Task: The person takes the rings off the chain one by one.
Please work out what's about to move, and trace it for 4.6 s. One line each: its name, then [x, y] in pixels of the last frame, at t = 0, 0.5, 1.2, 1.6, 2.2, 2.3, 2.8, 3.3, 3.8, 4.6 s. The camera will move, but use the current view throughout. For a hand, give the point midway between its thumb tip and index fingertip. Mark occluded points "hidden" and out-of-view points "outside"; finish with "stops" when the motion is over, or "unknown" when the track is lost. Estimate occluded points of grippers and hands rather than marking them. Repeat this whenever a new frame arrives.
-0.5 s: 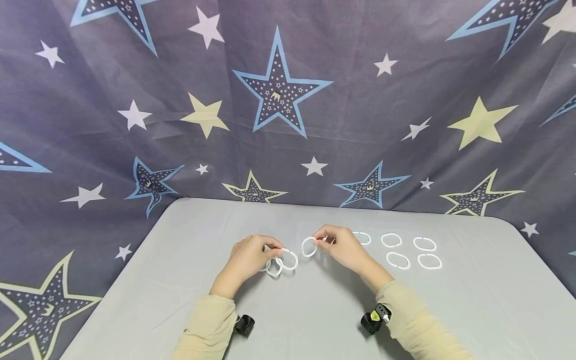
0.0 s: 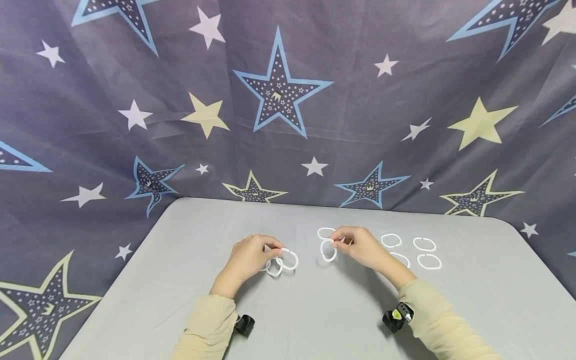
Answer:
white plastic ring: [328, 250] [350, 253] [369, 257] stops
white plastic ring: [287, 260] [288, 260] [287, 260] [287, 260] [287, 259] [287, 259] [287, 257] [286, 256] [284, 254] [280, 250]
right hand: [325, 242] [346, 244] [361, 248] [357, 247] [356, 248] [356, 247] [352, 246] [329, 258] [304, 266] [280, 263]

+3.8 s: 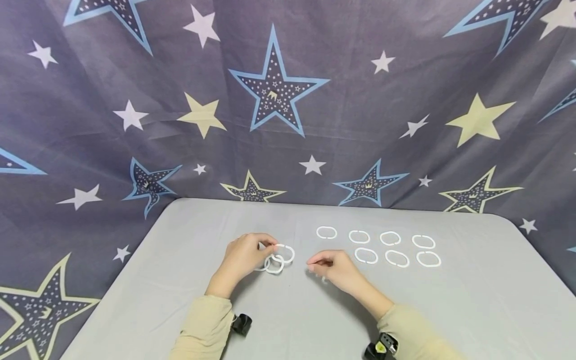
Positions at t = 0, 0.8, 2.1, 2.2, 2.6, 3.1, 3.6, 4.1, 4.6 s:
white plastic ring: [283, 254] [278, 249] [279, 249] [280, 249] [278, 250] [274, 253] [270, 253] [266, 255] [262, 259]
left hand: [274, 247] [269, 242] [267, 243] [268, 244] [269, 243] [264, 244] [264, 243] [264, 242] [260, 248]
right hand: [303, 265] [279, 263] [274, 262] stops

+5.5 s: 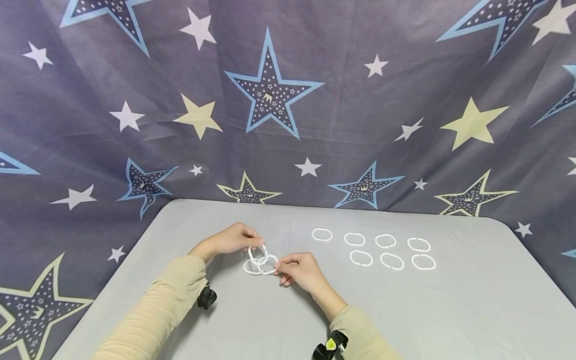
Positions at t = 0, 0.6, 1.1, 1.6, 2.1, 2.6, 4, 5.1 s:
white plastic ring: [257, 254] [269, 238] [279, 232] [285, 232] [288, 234] stops
left hand: [257, 244] [264, 230] [272, 223] [276, 224] [279, 227] [281, 228] [269, 231] [252, 270]

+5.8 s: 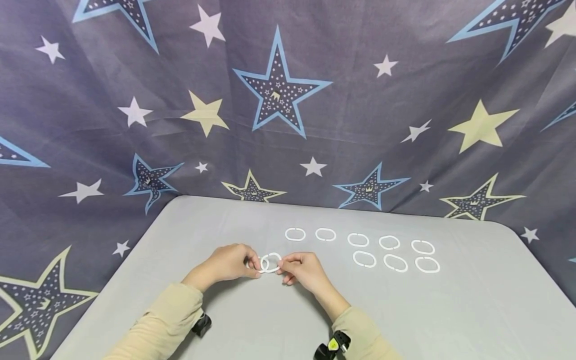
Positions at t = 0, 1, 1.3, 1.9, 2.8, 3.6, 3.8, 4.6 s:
white plastic ring: [272, 262] [272, 262] [271, 261] [270, 264] [274, 265] [274, 264] [279, 259] [319, 252]
white plastic ring: [258, 264] [264, 260] [267, 255] [270, 255] [264, 252] [260, 248] stops
left hand: [253, 272] [260, 261] [264, 254] [264, 249] [260, 244] [254, 239] stops
right hand: [272, 263] [273, 262] [273, 262] [274, 262] [276, 261] [277, 261] [283, 257] [321, 252]

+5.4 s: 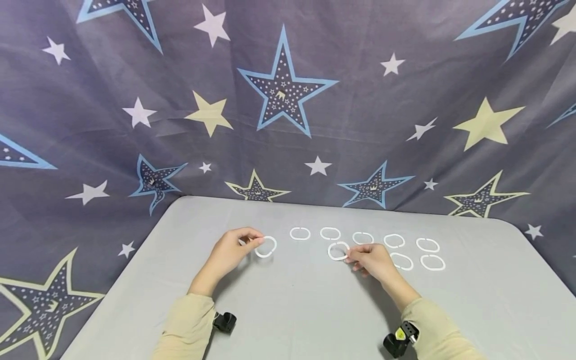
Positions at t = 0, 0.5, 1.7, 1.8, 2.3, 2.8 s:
white plastic ring: [265, 246] [265, 246] [279, 254] [282, 254] [290, 252] [299, 253]
left hand: [259, 238] [259, 238] [274, 244] [276, 244] [287, 243] [298, 244]
right hand: [341, 253] [341, 256] [345, 254] [346, 254] [353, 258] [356, 260]

